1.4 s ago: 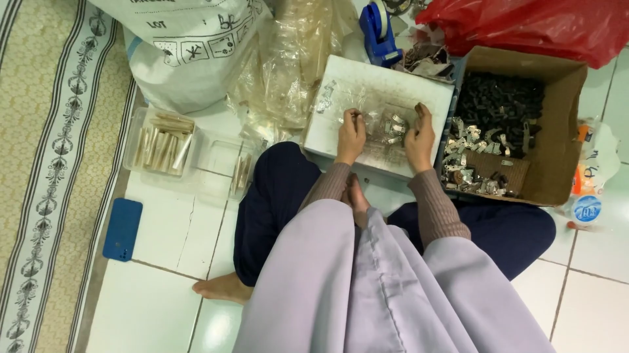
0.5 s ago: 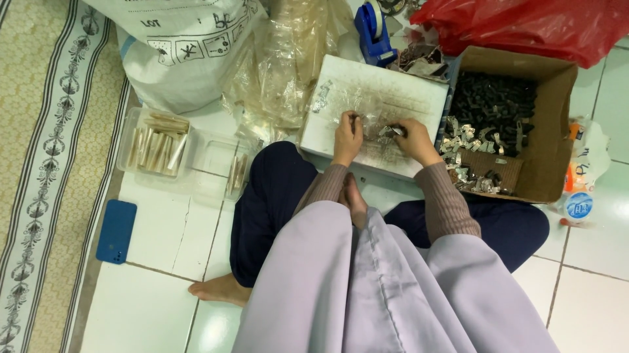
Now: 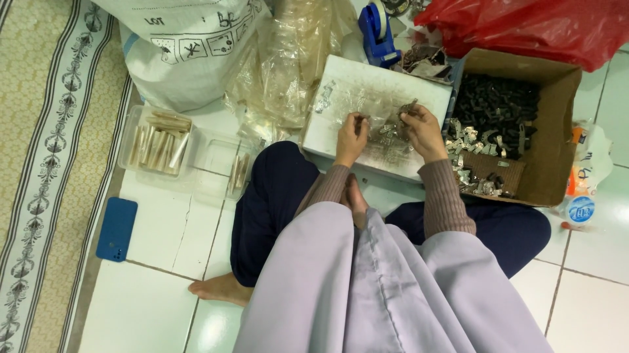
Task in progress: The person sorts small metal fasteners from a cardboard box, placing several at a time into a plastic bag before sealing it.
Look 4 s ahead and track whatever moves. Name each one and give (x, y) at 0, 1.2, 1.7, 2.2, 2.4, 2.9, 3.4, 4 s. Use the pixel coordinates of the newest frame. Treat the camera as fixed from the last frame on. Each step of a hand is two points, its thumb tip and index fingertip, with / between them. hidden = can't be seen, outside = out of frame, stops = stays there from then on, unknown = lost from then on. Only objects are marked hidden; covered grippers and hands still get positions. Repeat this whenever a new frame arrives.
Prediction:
clear plastic bag: (366, 112) (363, 103) (366, 103) (364, 99) (365, 97) (373, 91) (339, 35) (381, 76)
left hand: (366, 119)/(365, 117) (378, 111)/(376, 108) (387, 116)/(384, 115) (391, 113)/(390, 110) (391, 112)/(391, 110) (381, 101)/(381, 99) (349, 36)/(350, 33) (376, 78)/(377, 76)
right hand: (399, 116)/(403, 105) (408, 106)/(408, 105) (400, 112)/(400, 108) (411, 100)/(404, 86) (409, 102)/(407, 79) (421, 91)/(431, 67) (376, 140)/(376, 123) (367, 147)/(363, 131)

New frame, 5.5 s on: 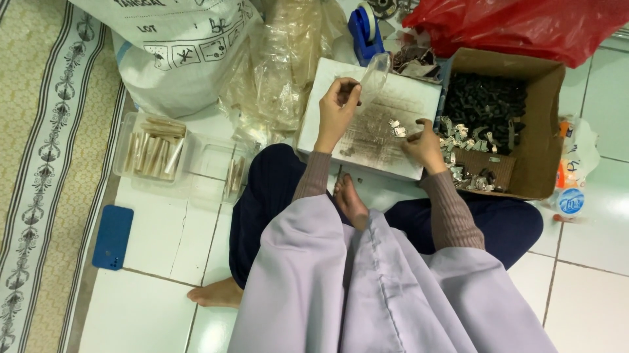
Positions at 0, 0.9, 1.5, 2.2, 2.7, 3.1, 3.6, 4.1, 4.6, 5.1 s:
clear plastic bag: (366, 82) (365, 85) (365, 88) (369, 93) (379, 87) (372, 77) (395, 81) (394, 92) (396, 99) (393, 108)
bunch of small metal fasteners: (398, 128) (393, 127) (403, 123) (410, 92) hidden hidden hidden hidden hidden hidden
left hand: (357, 86)/(358, 86) (356, 92)/(356, 89) (357, 95)/(357, 93) (391, 104)/(390, 101) (390, 94)/(390, 90) (362, 82)/(362, 80) (381, 82)/(382, 78) (379, 62)/(381, 63) (415, 100)/(417, 71) (405, 95)/(403, 91)
right hand: (400, 145)/(414, 122) (397, 140)/(388, 129) (399, 126)/(398, 118) (402, 98)/(403, 83) (408, 79)/(415, 62) (384, 156)/(403, 131) (375, 154)/(370, 147) (410, 90)/(401, 78) (409, 94)/(407, 87) (406, 106)/(401, 105)

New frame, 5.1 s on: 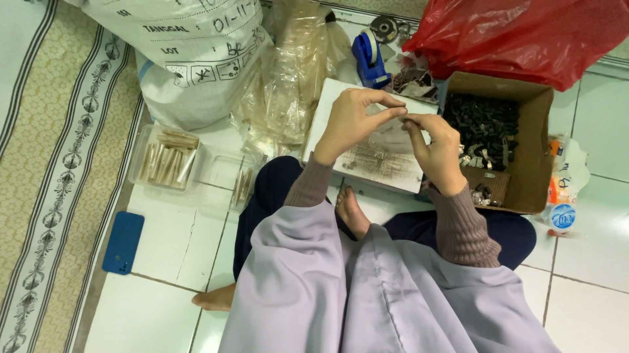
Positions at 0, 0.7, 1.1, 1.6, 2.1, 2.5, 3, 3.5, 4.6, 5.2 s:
clear plastic bag: (395, 123) (397, 127) (401, 121) (407, 123) (407, 124) (406, 126) (405, 125) (416, 108) (445, 93) (387, 130)
left hand: (406, 111)/(405, 107) (415, 127)/(407, 107) (383, 116)/(381, 82) (387, 118)/(385, 97) (392, 126)/(384, 99) (387, 115)/(386, 97) (386, 108)/(380, 91) (396, 104)/(410, 101) (407, 140)/(409, 132) (343, 134)/(333, 114)
right hand: (407, 120)/(403, 119) (419, 115)/(414, 112) (431, 115)/(428, 112) (438, 120)/(439, 114) (439, 120)/(440, 115) (432, 126)/(436, 120) (442, 118)/(441, 114) (413, 124)/(418, 91) (463, 90)/(460, 74) (429, 128)/(448, 118)

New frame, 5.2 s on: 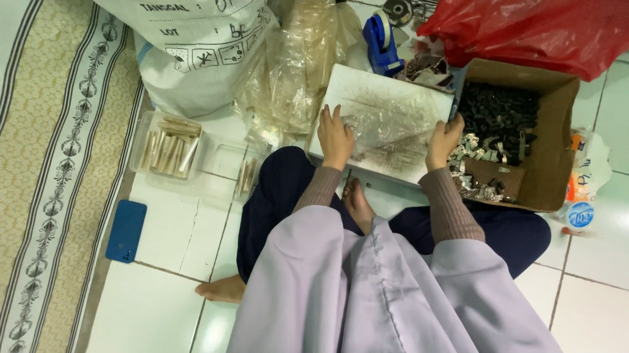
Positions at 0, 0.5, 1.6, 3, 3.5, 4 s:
clear plastic bag: (393, 123) (392, 121) (385, 129) (411, 117) (406, 136) (412, 136)
left hand: (346, 126)/(337, 105) (359, 141)/(353, 121) (361, 139)/(353, 118) (396, 116)/(403, 107) (356, 109)/(357, 111) (393, 126)/(398, 118)
right hand: (438, 121)/(458, 111) (348, 140)/(345, 121) (415, 131)/(435, 117) (419, 124)/(424, 105) (453, 134)/(443, 133) (452, 135)/(448, 94)

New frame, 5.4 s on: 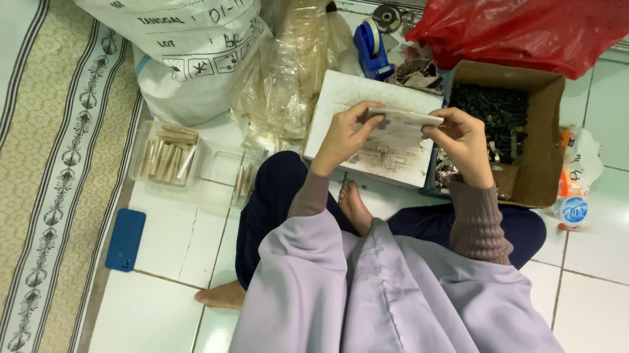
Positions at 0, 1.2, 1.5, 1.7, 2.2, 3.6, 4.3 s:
clear plastic bag: (403, 129) (399, 137) (398, 142) (397, 142) (408, 133) (402, 133) (400, 136)
left hand: (382, 116)/(387, 108) (390, 136)/(393, 120) (381, 127)/(391, 119) (382, 139)/(393, 110) (396, 128)/(397, 107) (391, 120)/(397, 115) (397, 126)/(399, 121)
right hand: (423, 129)/(427, 118) (412, 134)/(420, 133) (424, 140)/(421, 146) (431, 141)/(419, 145) (436, 145)/(435, 103) (420, 136)/(423, 113) (419, 134)/(419, 122)

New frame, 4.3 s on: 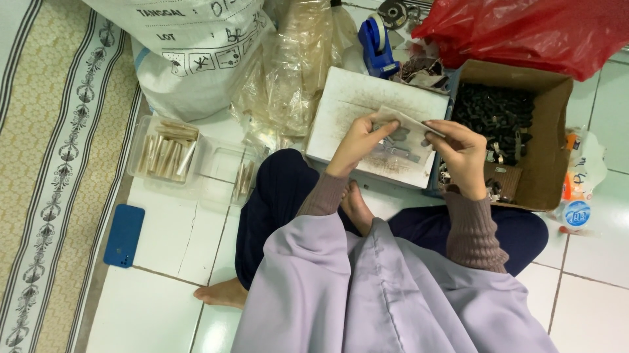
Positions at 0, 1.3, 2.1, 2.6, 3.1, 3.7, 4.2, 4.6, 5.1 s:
clear plastic bag: (405, 135) (412, 140) (405, 147) (402, 138) (408, 133) (395, 132) (346, 114) (352, 121) (353, 125)
left hand: (403, 125)/(404, 120) (412, 139)/(414, 116) (399, 146)/(407, 111) (394, 136)/(394, 91) (399, 132)/(406, 118) (391, 124)/(393, 122) (338, 112)/(339, 123) (346, 121)/(343, 122) (347, 124)/(344, 125)
right hand: (424, 133)/(425, 122) (430, 135)/(428, 124) (429, 138)/(421, 136) (430, 148)/(416, 130) (422, 126)/(422, 123) (409, 128)/(409, 123) (401, 81)/(405, 76) (385, 61)/(393, 61) (391, 60)/(395, 63)

